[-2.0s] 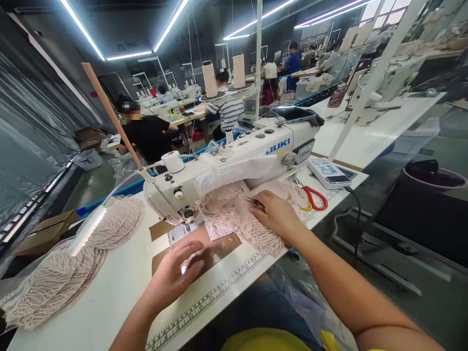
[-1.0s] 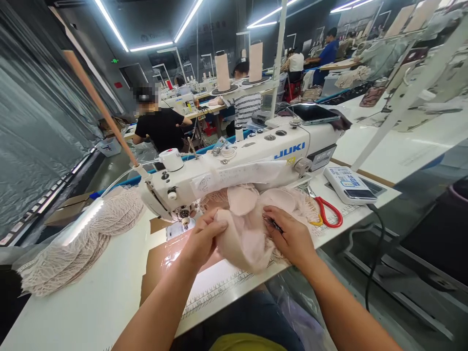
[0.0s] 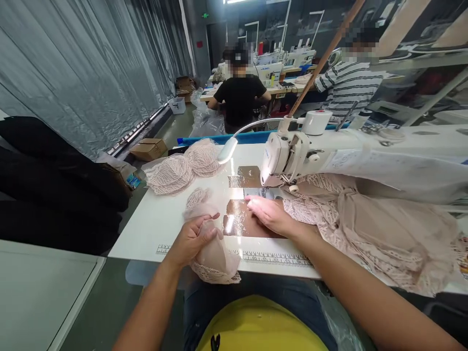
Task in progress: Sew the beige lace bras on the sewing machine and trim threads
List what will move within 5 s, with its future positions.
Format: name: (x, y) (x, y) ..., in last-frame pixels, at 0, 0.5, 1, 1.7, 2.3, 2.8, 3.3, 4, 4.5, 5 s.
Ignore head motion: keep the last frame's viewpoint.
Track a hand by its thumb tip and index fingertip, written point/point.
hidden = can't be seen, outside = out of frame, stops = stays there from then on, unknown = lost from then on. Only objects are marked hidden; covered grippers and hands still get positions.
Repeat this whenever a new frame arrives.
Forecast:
metal thread snips: (280, 228) (231, 224) (263, 221) (312, 228) stops
beige lace bra cup: (211, 241) (208, 244) (209, 239) (189, 228) (168, 236) (159, 224) stops
beige lace bra cup: hidden hidden hidden hidden (318, 242) (347, 258) (466, 224) (252, 281) (291, 269) (336, 235)
left hand: (216, 230)/(221, 229) (220, 237)/(226, 227) (214, 247)/(220, 245) (220, 220)/(220, 223) (187, 234)/(188, 220) (262, 215)/(258, 197) (274, 307)/(282, 275) (236, 256)/(230, 272) (264, 230)/(265, 225) (275, 297)/(284, 253)
right hand: (251, 206)/(251, 218) (230, 230)/(223, 226) (256, 223)/(250, 217) (257, 235)/(252, 221) (342, 245)/(339, 248) (377, 252)/(370, 243) (373, 246)/(357, 259) (276, 255)/(272, 258) (299, 269)/(283, 263) (325, 256)/(313, 250)

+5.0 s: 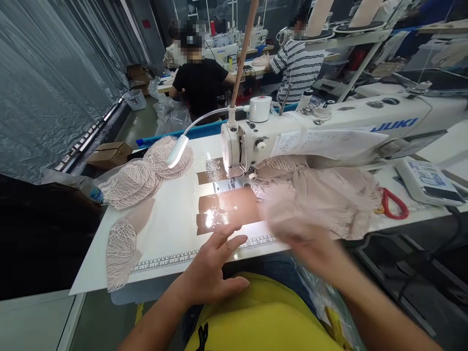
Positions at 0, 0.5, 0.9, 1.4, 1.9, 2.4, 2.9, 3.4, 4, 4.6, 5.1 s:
beige lace bra cup: (287, 214) (227, 239) (227, 250) (225, 236) (233, 237) (223, 234) (214, 219) (219, 228) (216, 241) (219, 241) (223, 236)
left hand: (245, 284)/(248, 241) (205, 246)/(212, 251) (219, 241)/(218, 205) (213, 229)/(213, 232) (218, 227)/(218, 234) (214, 217)/(208, 234) (219, 231)/(220, 213) (195, 249)/(193, 216) (209, 239)/(213, 230) (211, 229)/(214, 240) (221, 221)/(216, 229)
right hand: (279, 236)/(271, 232) (253, 216)/(257, 216) (233, 253)/(226, 258) (230, 227)/(224, 204) (229, 224)/(226, 225) (229, 222)/(237, 232) (222, 212)/(222, 220) (218, 226)/(223, 227) (215, 226)/(219, 231) (216, 226)/(216, 222) (222, 215)/(227, 222)

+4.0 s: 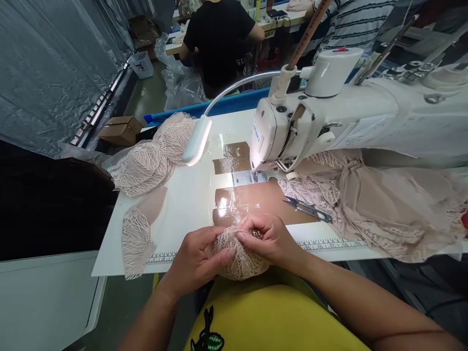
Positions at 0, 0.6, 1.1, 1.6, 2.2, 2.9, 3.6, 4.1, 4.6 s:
beige lace bra cup: (241, 253) (245, 256) (252, 249) (226, 189) (244, 196) (242, 187) (234, 182) (229, 190) (227, 192)
left hand: (232, 250)/(236, 237) (235, 238)/(237, 249) (246, 229)/(239, 236) (243, 189)/(241, 197) (258, 194)/(263, 188) (255, 185)/(259, 182) (250, 188)/(251, 174) (249, 193)/(244, 175) (249, 195)/(243, 176)
right hand: (239, 235)/(244, 241) (242, 238)/(240, 229) (250, 224)/(253, 229) (283, 193)/(274, 197) (269, 194)/(261, 195) (271, 190)/(259, 186) (268, 190)/(256, 184) (262, 196)/(253, 190) (258, 199)/(250, 194)

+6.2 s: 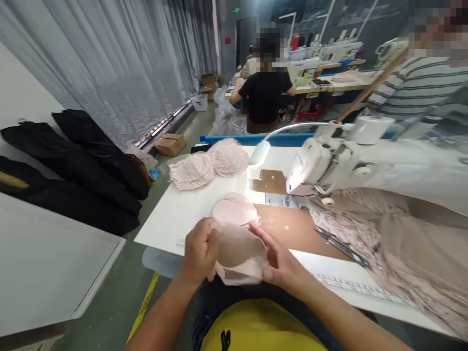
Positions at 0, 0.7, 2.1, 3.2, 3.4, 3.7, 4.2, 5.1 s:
beige lace bra cup: (238, 244) (199, 220) (202, 216) stops
beige lace bra cup: hidden hidden (279, 246) (284, 251) (286, 250) (287, 251) (301, 255) (267, 210)
left hand: (214, 230)/(217, 227) (232, 240)/(228, 210) (258, 243)/(261, 238) (280, 252)/(275, 248) (283, 243)/(279, 242) (283, 233)/(277, 241) (290, 232)/(279, 241) (295, 224)/(289, 230)

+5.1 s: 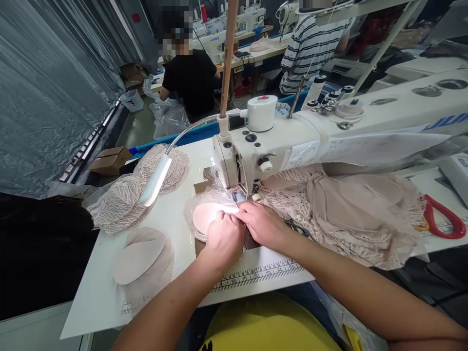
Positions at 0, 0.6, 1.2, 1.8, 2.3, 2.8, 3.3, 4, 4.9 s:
beige lace bra cup: (212, 220) (216, 213) (213, 209) (211, 217) (232, 248) (228, 242) (222, 227) (213, 228) (214, 228)
left hand: (241, 225)/(239, 232) (233, 209)/(238, 204) (229, 205)/(234, 202) (217, 223)/(229, 217) (234, 226)/(239, 215) (231, 223)/(235, 204) (224, 221)/(235, 213) (232, 232)/(229, 234) (224, 231)/(222, 234)
right hand: (247, 219)/(240, 221) (247, 212)/(237, 207) (249, 213)/(237, 210) (246, 214)/(234, 211) (247, 215)/(238, 214) (249, 213)/(242, 215) (246, 210)/(241, 212) (250, 242)/(240, 240) (252, 241)/(243, 241)

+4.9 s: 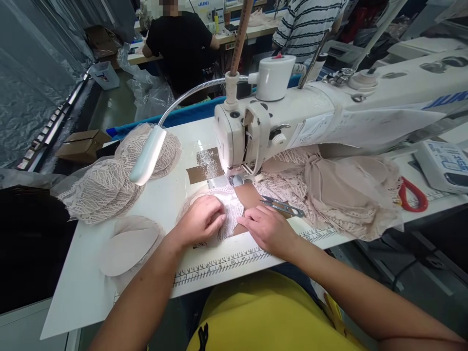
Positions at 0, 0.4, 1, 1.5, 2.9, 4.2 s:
beige lace bra cup: (212, 213) (210, 212) (208, 213) (209, 213) (199, 186) (217, 214)
left hand: (223, 215)/(221, 218) (230, 218)/(239, 213) (229, 217)/(239, 210) (225, 212)/(235, 200) (220, 191)/(232, 185) (227, 202)/(223, 204)
right hand: (251, 223)/(242, 224) (252, 225)/(241, 223) (255, 213)/(243, 209) (255, 214)/(244, 212) (245, 195)/(233, 190) (247, 191)/(236, 191)

